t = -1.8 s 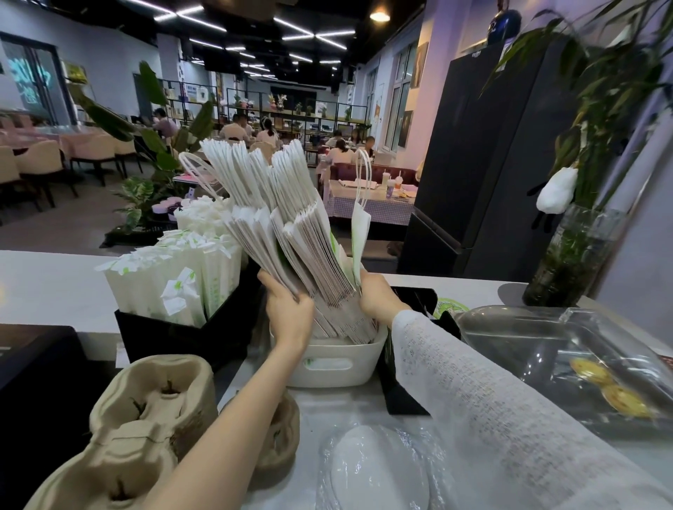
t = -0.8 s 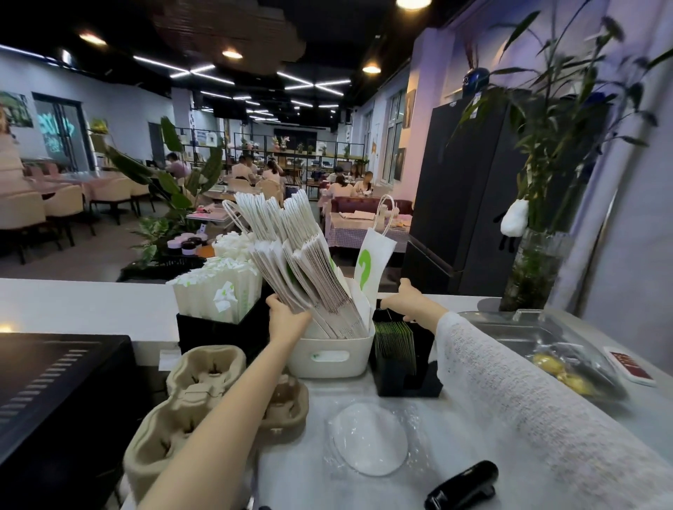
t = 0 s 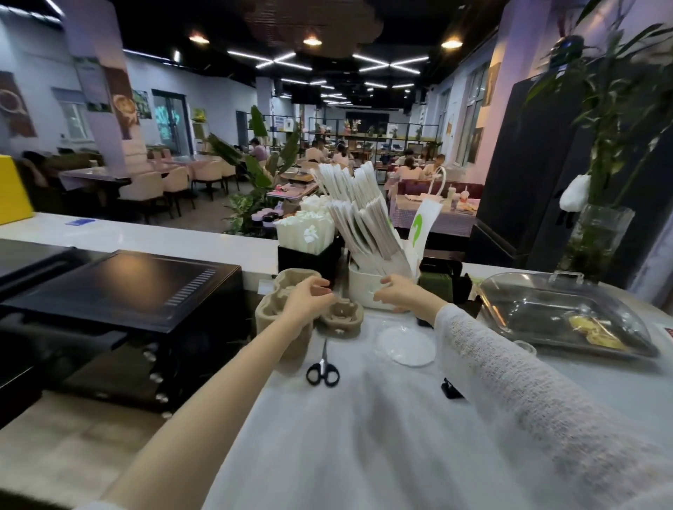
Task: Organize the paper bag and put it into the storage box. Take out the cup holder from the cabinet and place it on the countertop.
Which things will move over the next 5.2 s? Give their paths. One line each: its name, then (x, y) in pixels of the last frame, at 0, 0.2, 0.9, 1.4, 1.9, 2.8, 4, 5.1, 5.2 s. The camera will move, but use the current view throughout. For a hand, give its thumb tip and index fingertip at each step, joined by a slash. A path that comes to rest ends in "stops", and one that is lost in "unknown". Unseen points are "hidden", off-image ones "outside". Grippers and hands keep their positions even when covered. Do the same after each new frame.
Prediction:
left hand: (331, 298)/(326, 286) (310, 308)/(307, 298) (129, 387)/(136, 373) outside outside outside outside outside outside
right hand: (373, 297)/(380, 281) (352, 308)/(354, 296) (206, 363)/(214, 350) outside outside outside outside outside outside

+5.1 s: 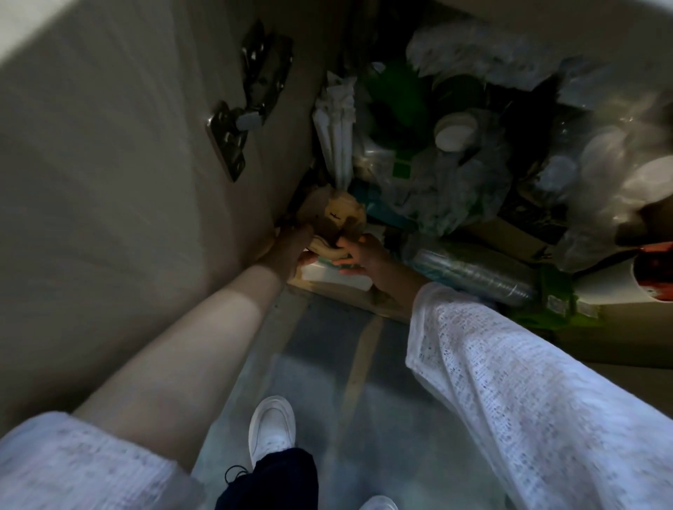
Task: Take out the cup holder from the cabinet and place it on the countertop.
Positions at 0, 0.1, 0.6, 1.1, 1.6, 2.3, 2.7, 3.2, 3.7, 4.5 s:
stack of brown pulp single-cup holders: (331, 223) (331, 222) (348, 259) (432, 361) hidden hidden hidden hidden hidden hidden
left hand: (312, 230)/(314, 228) (311, 231)/(313, 228) (321, 272)/(321, 270) (392, 408)/(376, 383) unknown
right hand: (336, 239)/(337, 242) (337, 240)/(339, 243) (356, 276)/(362, 275) (462, 387)/(465, 334) unknown

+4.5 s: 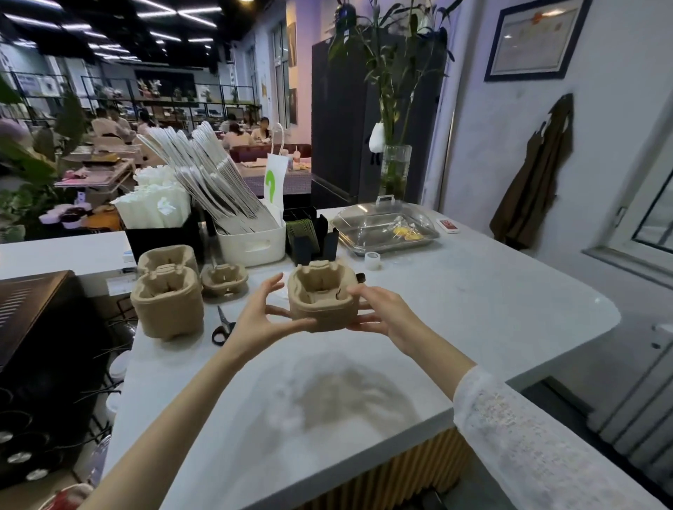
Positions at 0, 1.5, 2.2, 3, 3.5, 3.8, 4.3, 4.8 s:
stack of brown pulp single-cup holders: (324, 294) (230, 248) (233, 239) (255, 246) (259, 238) stops
single brown pulp cup holder: (224, 280) (251, 282) (261, 261) hidden hidden hidden hidden hidden
left hand: (315, 325)/(289, 273) (251, 262)/(205, 239) (241, 245)/(210, 232) (264, 269)/(237, 222) (272, 262)/(229, 214) (259, 251)/(230, 215) (262, 251)/(237, 219) (262, 250)/(236, 216)
right hand: (346, 292)/(346, 298) (250, 277)/(247, 279) (257, 265)/(257, 271) (277, 247)/(270, 246) (275, 241)/(279, 223) (275, 234)/(274, 223) (273, 240)/(271, 220) (268, 238)/(266, 220)

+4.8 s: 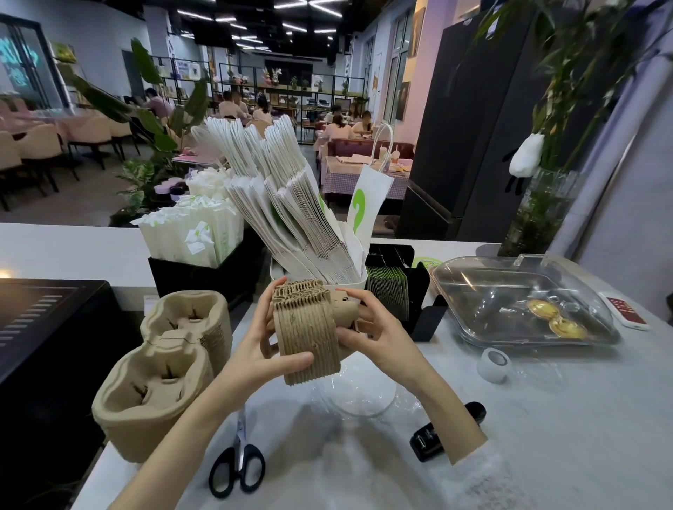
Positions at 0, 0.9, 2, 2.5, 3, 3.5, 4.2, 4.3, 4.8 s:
stack of brown pulp single-cup holders: (309, 330) (296, 301) (269, 330) (270, 331) (270, 331) (271, 331) (264, 338) (259, 351) (248, 363)
left hand: (315, 363)/(290, 281) (324, 308)/(262, 270) (260, 339)/(257, 309) (255, 344)/(250, 317) (257, 347)/(248, 326) (257, 346)/(247, 325) (251, 360)/(250, 332) (246, 380)/(248, 347) outside
right hand: (333, 329)/(337, 291) (300, 340)/(331, 294) (288, 321)/(277, 336) (287, 323)/(282, 335) (272, 326)/(289, 316) (272, 331)/(286, 314) (318, 375)/(327, 355) (316, 393)/(324, 371) outside

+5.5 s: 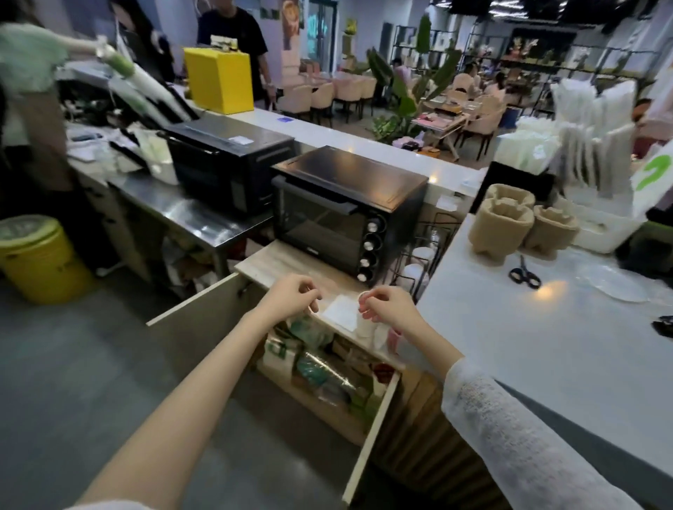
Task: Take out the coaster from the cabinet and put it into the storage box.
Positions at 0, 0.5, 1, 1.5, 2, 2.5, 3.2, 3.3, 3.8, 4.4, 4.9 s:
left hand: (315, 293)/(319, 302) (199, 319)/(203, 321) (213, 313)/(215, 316) (259, 307)/(259, 311) (290, 329)/(290, 331) (302, 352)/(301, 354) (335, 378)/(335, 381) (338, 381)/(336, 384) (341, 385)/(342, 386) (343, 382)/(346, 382) (344, 389)/(348, 389)
right hand: (374, 301)/(363, 304) (241, 324)/(231, 327) (243, 326)/(242, 332) (273, 317)/(275, 326) (299, 336)/(297, 344) (317, 355)/(313, 366) (344, 393)/(337, 394) (347, 396)/(342, 397) (356, 391)/(357, 395) (358, 389)/(362, 396) (358, 397)/(355, 401)

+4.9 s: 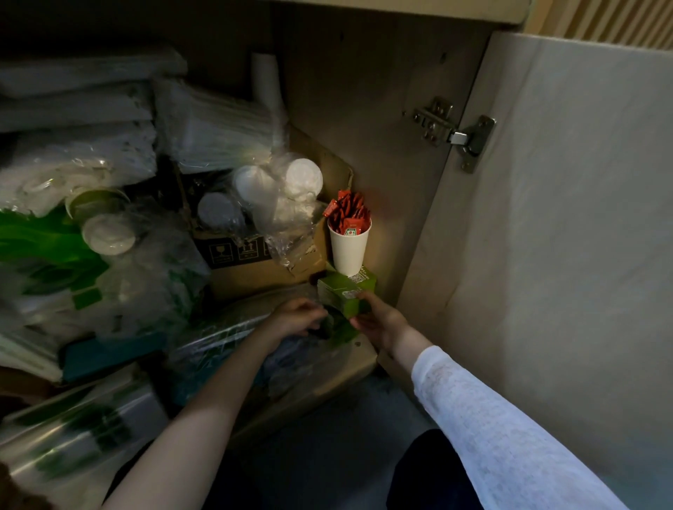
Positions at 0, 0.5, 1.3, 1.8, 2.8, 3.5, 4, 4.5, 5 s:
stack of green coasters: (342, 293) (340, 281) (323, 301) (319, 307) (626, 16) hidden hidden hidden hidden
left hand: (326, 310)/(324, 309) (347, 279)/(339, 282) (344, 284)/(333, 274) (339, 290)/(326, 276) (629, 30)/(492, 107) unknown
right hand: (354, 295)/(355, 306) (360, 293)/(349, 298) (338, 316)/(319, 313) (325, 318)/(302, 326) (605, 196)/(496, 208) unknown

